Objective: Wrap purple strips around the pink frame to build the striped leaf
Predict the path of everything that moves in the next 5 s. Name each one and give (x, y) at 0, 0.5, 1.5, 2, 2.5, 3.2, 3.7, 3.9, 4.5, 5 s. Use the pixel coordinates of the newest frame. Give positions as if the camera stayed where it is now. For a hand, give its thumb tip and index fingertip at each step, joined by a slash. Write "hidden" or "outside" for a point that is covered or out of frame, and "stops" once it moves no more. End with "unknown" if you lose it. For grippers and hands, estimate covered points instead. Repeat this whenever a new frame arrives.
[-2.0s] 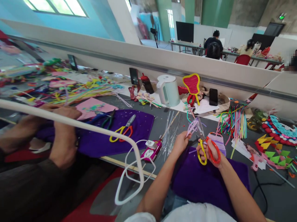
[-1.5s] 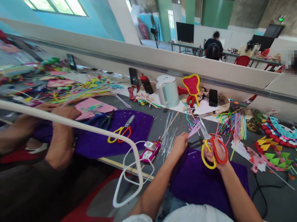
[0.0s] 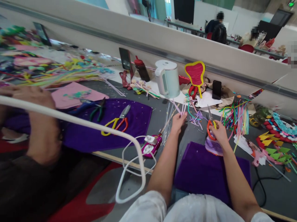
scissors with red and yellow handles: (211, 125) (192, 122) stops
purple striped leaf on pink frame: (213, 146) (213, 146) (213, 146) (213, 146) (213, 146) (216, 143) (215, 144) (217, 143) (215, 140) (218, 145)
bunch of light purple pipe cleaner strips: (187, 122) (183, 110) (221, 128) (213, 117) (215, 119) (218, 119) stops
single light purple pipe cleaner strip: hidden hidden hidden (236, 135) (237, 135) (234, 128) (233, 130) (236, 130) (230, 128) (229, 121)
right hand: (209, 127)/(212, 121) (187, 124)/(186, 121) (225, 122)/(225, 119) (240, 128)/(240, 126) (240, 128)/(238, 127) (232, 128)/(232, 132) (240, 128)/(239, 130) (243, 128)/(242, 130) (238, 128)/(238, 130) (224, 121)/(223, 123)

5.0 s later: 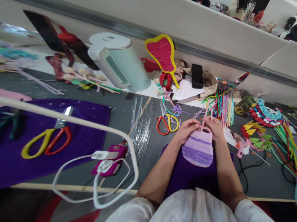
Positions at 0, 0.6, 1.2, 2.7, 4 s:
purple striped leaf on pink frame: (199, 147) (197, 140) (197, 141) (199, 141) (199, 142)
single light purple pipe cleaner strip: (211, 117) (226, 128) (209, 124) (205, 124) (205, 125)
right hand: (205, 119)/(204, 120) (237, 117)/(225, 118) (208, 123)/(210, 121) (206, 125)/(208, 124) (205, 128)/(205, 123)

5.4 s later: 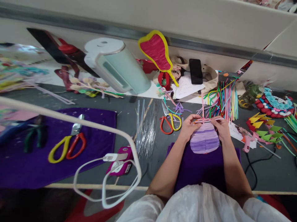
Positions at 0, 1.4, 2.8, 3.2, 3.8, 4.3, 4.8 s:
purple striped leaf on pink frame: (204, 137) (206, 143) (203, 157) (203, 157) (203, 160) (203, 160) (205, 161)
single light purple pipe cleaner strip: (207, 121) (208, 124) (203, 140) (204, 140) (204, 142) (202, 142) (205, 144)
left hand: (202, 125)/(200, 118) (199, 124)/(201, 124) (195, 143)/(196, 140) (195, 142)/(197, 141) (193, 141)/(195, 140) (196, 142)/(197, 139) (201, 146)/(201, 147)
right hand: (211, 120)/(213, 120) (215, 124)/(216, 124) (212, 141)/(210, 140) (213, 140)/(214, 140) (217, 140)/(216, 142) (211, 146)/(211, 141) (211, 145)/(208, 146)

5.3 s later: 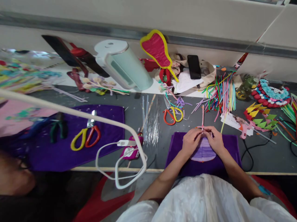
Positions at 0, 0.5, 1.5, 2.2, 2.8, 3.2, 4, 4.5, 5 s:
purple striped leaf on pink frame: (203, 146) (203, 146) (201, 145) (202, 149) (204, 145) (204, 143) (205, 143) (205, 140) (205, 138)
single light purple pipe cleaner strip: (203, 131) (203, 132) (201, 132) (202, 134) (203, 131) (202, 130) (205, 130) (205, 125) (206, 123)
left hand: (202, 135)/(204, 132) (201, 136)/(203, 134) (191, 131)/(191, 133) (192, 135)/(190, 139) (195, 131)/(191, 134) (195, 131)/(192, 134) (205, 132)/(203, 129) (206, 127)/(205, 122) (206, 124)/(204, 121)
right hand: (205, 132)/(203, 130) (206, 133)/(204, 134) (212, 133)/(210, 136) (216, 131)/(214, 134) (215, 127)/(213, 126) (212, 127)/(213, 129) (214, 128)/(215, 129) (214, 124)/(215, 125) (213, 121)/(215, 122)

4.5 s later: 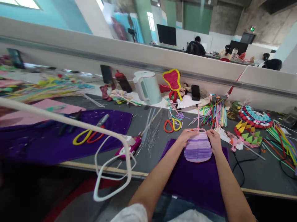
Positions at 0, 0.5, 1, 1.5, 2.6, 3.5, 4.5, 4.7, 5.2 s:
purple striped leaf on pink frame: (198, 147) (198, 145) (199, 142) (199, 139) stops
left hand: (200, 133)/(199, 131) (200, 131)/(199, 130) (198, 130)/(199, 130) (196, 127)/(196, 128) stops

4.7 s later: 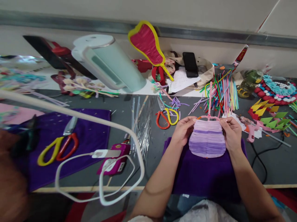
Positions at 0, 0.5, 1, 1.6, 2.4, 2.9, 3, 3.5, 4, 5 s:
left hand: (197, 120)/(195, 120) (198, 120)/(198, 121) (198, 122)/(197, 123) (199, 125)/(197, 125) (199, 125)/(194, 128) (199, 127)/(197, 125) (199, 126)/(198, 124) (198, 124)/(198, 124) (197, 124)/(194, 127) (193, 125)/(195, 126)
right hand: (221, 121)/(224, 123) (220, 123)/(221, 125) (221, 124)/(221, 126) (219, 127)/(219, 128) (219, 126)/(219, 128) (221, 123)/(221, 125) (221, 122)/(222, 124) (219, 123)/(220, 126) (217, 127)/(217, 128) (218, 126)/(217, 127)

